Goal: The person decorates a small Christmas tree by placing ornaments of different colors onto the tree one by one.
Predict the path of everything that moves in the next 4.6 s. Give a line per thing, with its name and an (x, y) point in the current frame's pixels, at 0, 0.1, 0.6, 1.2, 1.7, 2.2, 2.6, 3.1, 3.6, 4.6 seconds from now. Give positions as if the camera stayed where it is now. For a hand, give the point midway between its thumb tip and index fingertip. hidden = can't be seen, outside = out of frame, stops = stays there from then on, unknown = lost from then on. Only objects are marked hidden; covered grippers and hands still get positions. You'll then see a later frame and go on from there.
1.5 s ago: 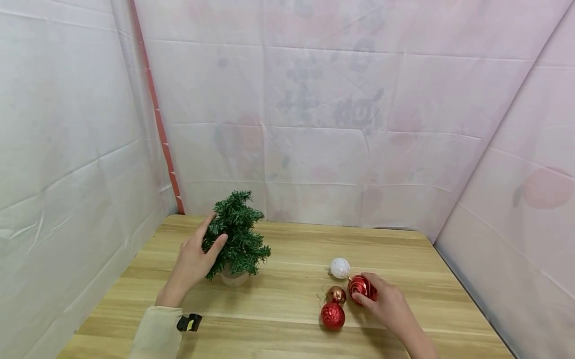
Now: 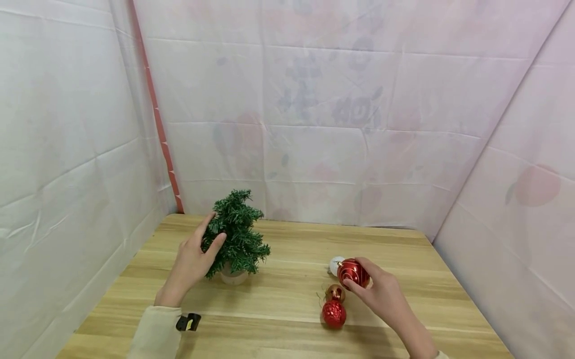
large red ornament with gold swirls: (353, 273) (351, 271) (336, 264) (319, 255) (309, 252) (301, 252) (295, 252) (292, 252) (289, 251) (286, 253)
left hand: (221, 225) (221, 225) (221, 226) (223, 226) (223, 227) (223, 228) (221, 232) (244, 238) (265, 245) (269, 246)
right hand: (356, 274) (353, 272) (339, 264) (321, 257) (310, 254) (301, 252) (296, 252) (293, 253) (290, 253) (286, 254)

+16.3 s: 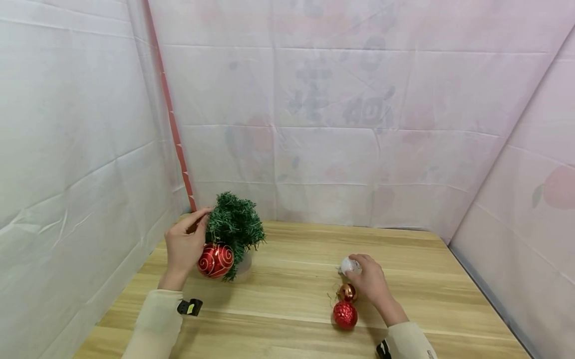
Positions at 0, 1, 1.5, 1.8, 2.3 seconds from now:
white ball ornament: (349, 266) (342, 256) (330, 247) (323, 244) (318, 241)
right hand: (355, 268) (347, 257) (335, 250) (329, 246) (325, 244)

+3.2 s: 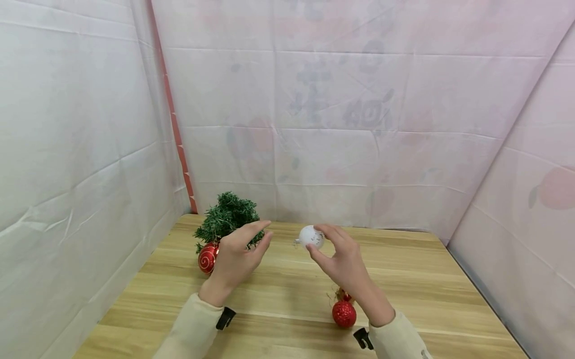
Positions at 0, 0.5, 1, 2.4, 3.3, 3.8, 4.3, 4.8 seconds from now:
white ball ornament: (311, 237) (305, 235) (298, 234) (298, 242) (289, 250) (288, 253) (280, 247) (271, 239)
left hand: (276, 231) (283, 239) (288, 245) (285, 239) (290, 242) (290, 243) (281, 238) (268, 229)
right hand: (317, 240) (312, 239) (305, 237) (304, 245) (296, 246) (289, 245) (284, 238) (274, 226)

